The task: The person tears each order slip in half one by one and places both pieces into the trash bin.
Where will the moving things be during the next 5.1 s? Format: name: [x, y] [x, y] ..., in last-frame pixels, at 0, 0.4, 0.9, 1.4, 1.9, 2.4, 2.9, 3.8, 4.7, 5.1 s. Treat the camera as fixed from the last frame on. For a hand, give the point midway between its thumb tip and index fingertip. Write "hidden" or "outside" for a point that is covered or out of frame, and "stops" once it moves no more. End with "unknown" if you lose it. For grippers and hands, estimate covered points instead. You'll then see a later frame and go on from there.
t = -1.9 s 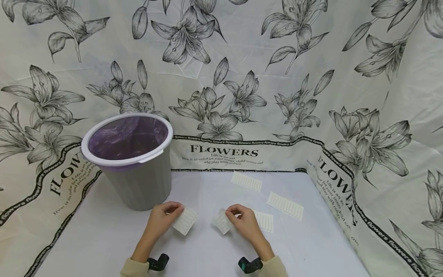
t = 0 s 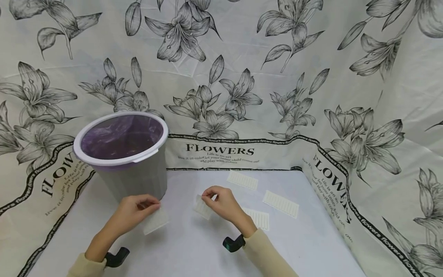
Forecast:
torn half of a white order slip: [156, 220] [148, 222] [142, 215] [136, 205] [126, 192] [116, 174] [112, 149] [114, 144] hidden hidden
torn half of a white order slip: [204, 207] [196, 206] [183, 203] [166, 198] [158, 186] [152, 165] [144, 147] [142, 137] hidden hidden
left hand: [168, 205] [162, 207] [156, 203] [148, 194] [138, 185] [129, 165] [122, 140] [123, 136] [124, 140] [128, 141]
right hand: [209, 197] [201, 196] [189, 193] [174, 188] [167, 176] [158, 155] [148, 137] [150, 128] [153, 131] [158, 135]

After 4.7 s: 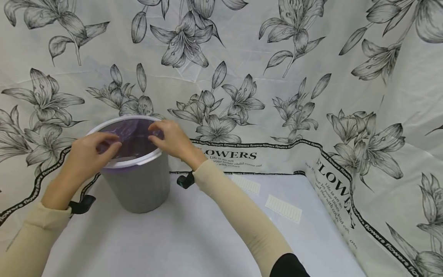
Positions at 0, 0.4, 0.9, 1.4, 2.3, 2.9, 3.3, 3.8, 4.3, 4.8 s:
left hand: [128, 143] [132, 144] [162, 167] [187, 184] [216, 210] [234, 215] [241, 215] [246, 211] [249, 213] [246, 218]
right hand: [157, 134] [161, 138] [188, 159] [212, 184] [243, 215] [264, 217] [268, 216] [268, 215] [268, 216] [264, 218]

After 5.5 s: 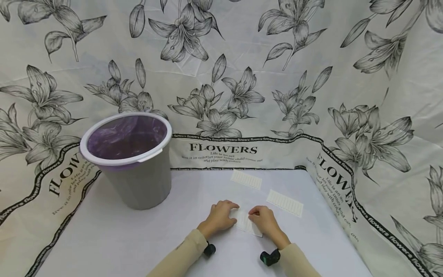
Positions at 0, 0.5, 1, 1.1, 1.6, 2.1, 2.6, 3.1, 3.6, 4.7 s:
white printed order slip: [246, 222] [240, 224] [236, 224] [235, 224] [227, 226] [217, 225] [213, 227] [211, 229] [211, 233] [209, 238]
left hand: [244, 214] [244, 212] [240, 213] [238, 213] [230, 216] [220, 214] [217, 215] [216, 218] [217, 220] [215, 223]
right hand: [257, 215] [251, 215] [246, 213] [245, 213] [237, 215] [227, 215] [223, 216] [221, 218] [220, 220] [219, 225]

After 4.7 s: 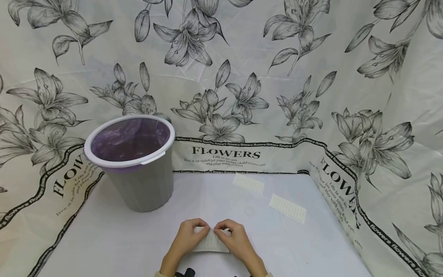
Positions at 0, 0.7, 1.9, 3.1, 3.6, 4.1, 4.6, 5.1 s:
white printed order slip: [211, 242] [210, 237] [198, 234] [178, 231] [162, 219] [149, 199] [144, 197] [127, 170]
torn half of a white order slip: hidden hidden [217, 231] [217, 226] [203, 210] [192, 182] [177, 171] [170, 157]
left hand: [217, 227] [215, 222] [205, 218] [184, 217] [168, 208] [155, 190] [154, 188] [134, 162]
right hand: [221, 229] [224, 226] [227, 227] [229, 221] [216, 206] [203, 184] [193, 170] [185, 154]

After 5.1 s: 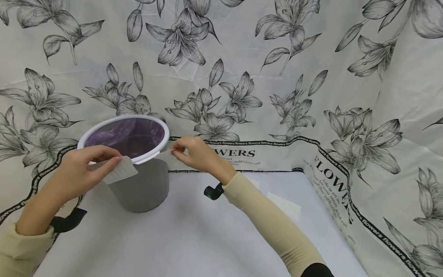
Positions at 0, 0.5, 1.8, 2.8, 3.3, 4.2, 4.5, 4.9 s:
white printed order slip: [120, 170] [117, 161] [113, 141] [124, 147] hidden hidden hidden hidden
torn half of a white order slip: [164, 156] [159, 149] [144, 133] [147, 139] hidden hidden hidden hidden
left hand: [128, 162] [124, 152] [120, 130] [129, 138] [131, 141] [172, 153] [186, 165] [204, 181]
right hand: [179, 154] [171, 145] [155, 128] [157, 133] [164, 134] [215, 152] [225, 159] [240, 172]

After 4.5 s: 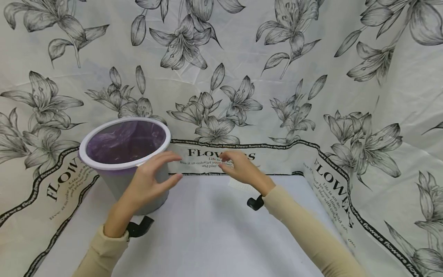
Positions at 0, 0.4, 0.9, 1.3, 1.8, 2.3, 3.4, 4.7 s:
white printed order slip: [243, 186] [243, 186] [243, 186] [243, 186] [245, 177] [242, 187] [227, 216] [219, 221]
left hand: [188, 167] [205, 183] [220, 196] [219, 199] [220, 200] [218, 202] [223, 215] [220, 221]
right hand: [226, 162] [240, 175] [254, 181] [257, 181] [257, 185] [252, 192] [232, 217] [226, 215]

